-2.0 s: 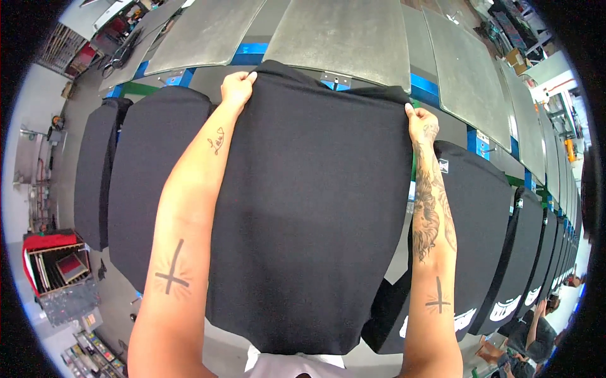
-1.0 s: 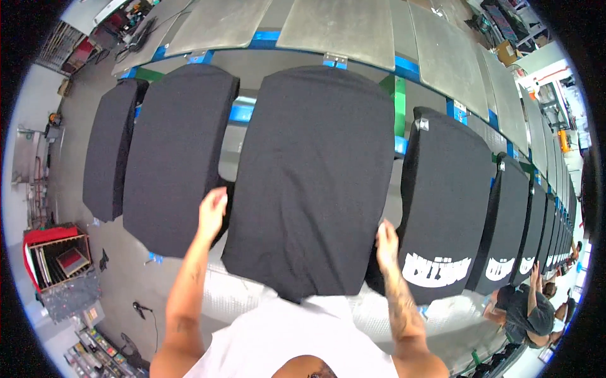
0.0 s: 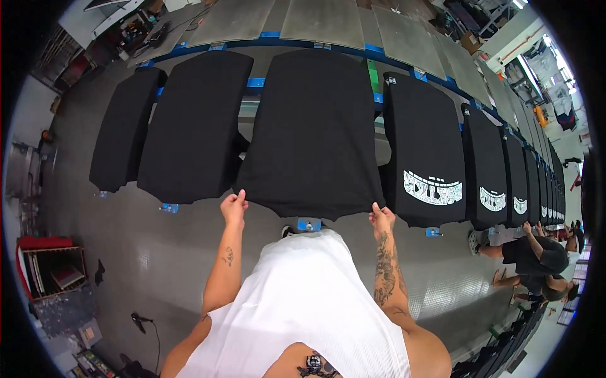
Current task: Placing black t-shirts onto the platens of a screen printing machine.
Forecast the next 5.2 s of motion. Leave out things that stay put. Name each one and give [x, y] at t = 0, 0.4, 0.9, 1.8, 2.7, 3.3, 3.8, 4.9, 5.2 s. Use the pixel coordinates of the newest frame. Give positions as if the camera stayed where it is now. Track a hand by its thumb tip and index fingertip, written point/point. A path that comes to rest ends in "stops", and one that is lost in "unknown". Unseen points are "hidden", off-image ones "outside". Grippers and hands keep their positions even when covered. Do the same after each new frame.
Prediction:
left hand: [242, 189]/[241, 198] [238, 183]/[235, 192] [268, 63]/[272, 67] [238, 156]/[239, 161] [224, 180]/[234, 180] [228, 184]/[234, 188] [241, 194]/[239, 197] [264, 61]/[261, 65] [249, 117]/[246, 119]
right hand: [374, 202]/[376, 211] [382, 175]/[387, 180] [368, 75]/[368, 79] [378, 181]/[372, 188] [391, 195]/[386, 195] [394, 195]/[388, 197] [380, 199]/[380, 201] [365, 72]/[365, 78] [377, 130]/[379, 131]

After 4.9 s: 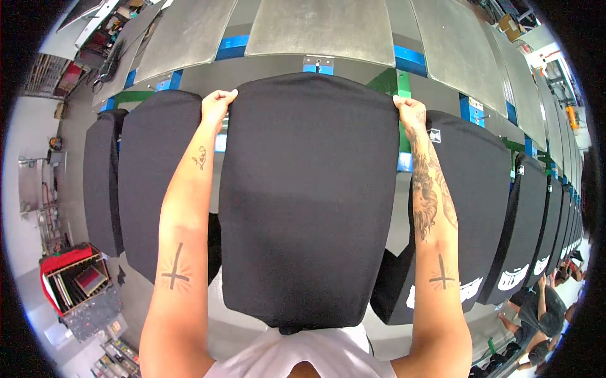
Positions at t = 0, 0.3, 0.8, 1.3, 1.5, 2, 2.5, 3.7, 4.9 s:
plain black t-shirt: [307, 197] [310, 201] [312, 203] [314, 198] [309, 193] [308, 195] [311, 207] [306, 224] [307, 219]
left hand: [235, 91]/[233, 96] [220, 195]/[219, 192] [226, 271]/[232, 271] [210, 247]/[223, 241] [206, 251]/[219, 245] [210, 251]/[218, 244] [227, 264]/[227, 260] [229, 276]/[230, 277] [230, 278]/[233, 280]
right hand: [395, 97]/[394, 106] [398, 211]/[403, 201] [377, 295]/[372, 297] [399, 272]/[389, 259] [398, 267]/[393, 257] [403, 268]/[395, 259] [374, 293]/[374, 286] [372, 302]/[373, 300] [369, 302]/[368, 303]

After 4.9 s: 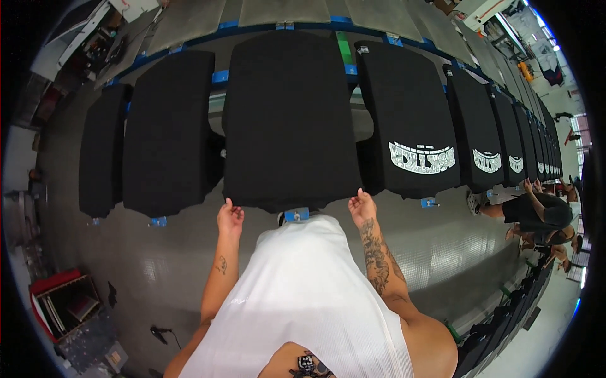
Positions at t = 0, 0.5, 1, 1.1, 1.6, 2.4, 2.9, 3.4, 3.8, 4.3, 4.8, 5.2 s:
plain black t-shirt: [289, 118] [287, 119] [287, 119] [289, 117] [289, 114] [287, 107] [288, 108] [288, 110] [287, 117] [289, 112] [289, 112] [286, 103]
left hand: [227, 198]/[229, 202] [206, 190]/[212, 189] [205, 195]/[207, 196] [205, 195]/[207, 196] [221, 191]/[219, 191] [227, 76]/[239, 82] [230, 52]/[231, 53] [231, 119]/[234, 119] [218, 111]/[220, 113] [224, 79]/[239, 85] [231, 52]/[234, 54] [269, 63]/[259, 45]
right hand: [361, 189]/[361, 192] [368, 177]/[359, 176] [374, 180]/[375, 182] [376, 180]/[377, 183] [371, 182]/[375, 181] [339, 68]/[331, 75] [338, 47]/[340, 50] [345, 112]/[340, 113] [353, 93]/[349, 98] [349, 69]/[339, 75] [338, 43]/[337, 48] [277, 60]/[281, 40]

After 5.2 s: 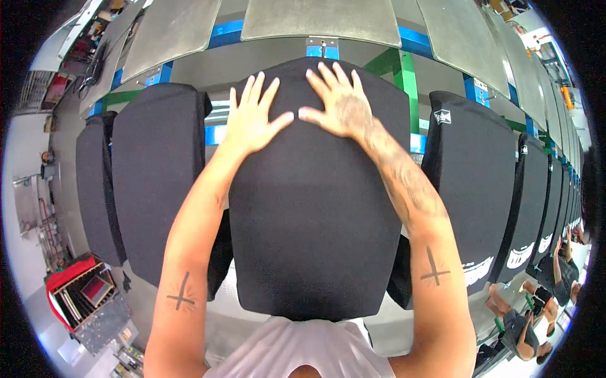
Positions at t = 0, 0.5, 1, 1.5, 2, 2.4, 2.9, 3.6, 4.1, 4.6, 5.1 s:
plain black t-shirt: [314, 184] [316, 205] [313, 226] [315, 214] [314, 232] [316, 219] [321, 213] [317, 231] [317, 233] [319, 206] [324, 193]
left hand: [291, 116]/[276, 80] [300, 270]/[285, 240] [311, 310]/[312, 304] [314, 272]/[312, 267] [309, 319]/[312, 309] [242, 274]/[247, 275] [241, 272]/[245, 275] [312, 308]/[314, 305] [300, 311]/[302, 300] [292, 249]/[263, 223] [293, 79]/[265, 58]
right hand: [304, 114]/[313, 72] [308, 280]/[317, 247] [321, 306]/[321, 301] [325, 278]/[327, 274] [326, 313]/[323, 304] [379, 283]/[373, 286] [385, 278]/[383, 278] [320, 303]/[319, 300] [324, 307]/[325, 299] [342, 216]/[388, 192] [318, 82]/[352, 58]

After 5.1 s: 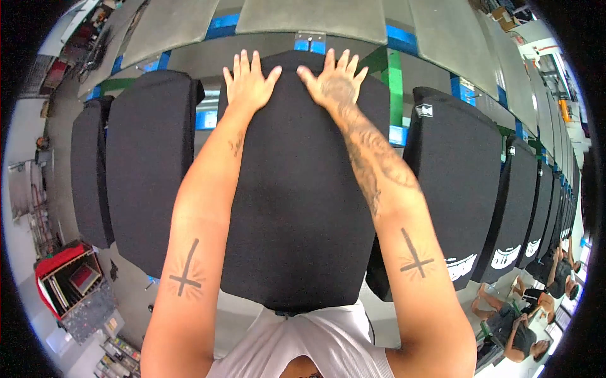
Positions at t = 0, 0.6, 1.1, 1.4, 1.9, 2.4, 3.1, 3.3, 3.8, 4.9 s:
plain black t-shirt: [303, 180] [301, 204] stops
black t-shirt with white print: [456, 184] [456, 184] [456, 184] [435, 191] [443, 256] [413, 250] [380, 313] [357, 336] [401, 377] [438, 370]
left hand: [278, 70]/[253, 50] [252, 276]/[227, 264] [345, 291]/[341, 291] [392, 266]/[393, 273] [386, 317]/[381, 325] [365, 323]/[362, 331] [288, 377]/outside [292, 371]/[282, 370] outside outside
right hand: [301, 73]/[336, 52] [315, 290]/[330, 264] [420, 279]/[416, 279] [444, 260]/[433, 268] [421, 321]/[423, 315] [473, 247]/[474, 242] [436, 277]/[435, 269] [410, 361]/[407, 346] [444, 272]/[453, 253] [441, 226]/[439, 219]

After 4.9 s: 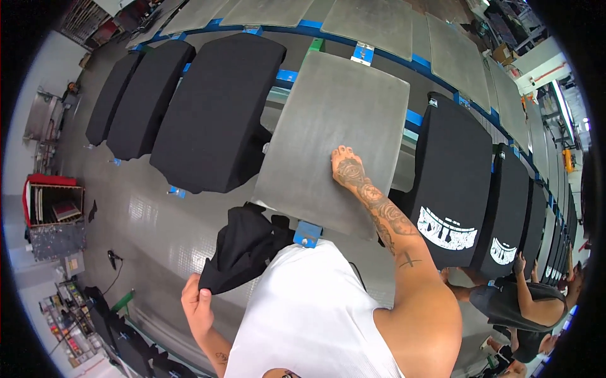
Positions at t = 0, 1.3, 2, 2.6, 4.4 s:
black t-shirt with white print: [242, 248] [247, 244] [251, 246] [261, 231] [223, 293]
left hand: [206, 289]/[209, 289] [212, 289]/[214, 292] [210, 286]/[214, 287] [216, 276]/[217, 280] [193, 317]/[192, 317]
right hand: [339, 162]/[339, 157] [346, 160]/[348, 155] [412, 134]/[409, 141] [401, 134]/[401, 139] [222, 326]/[199, 309]

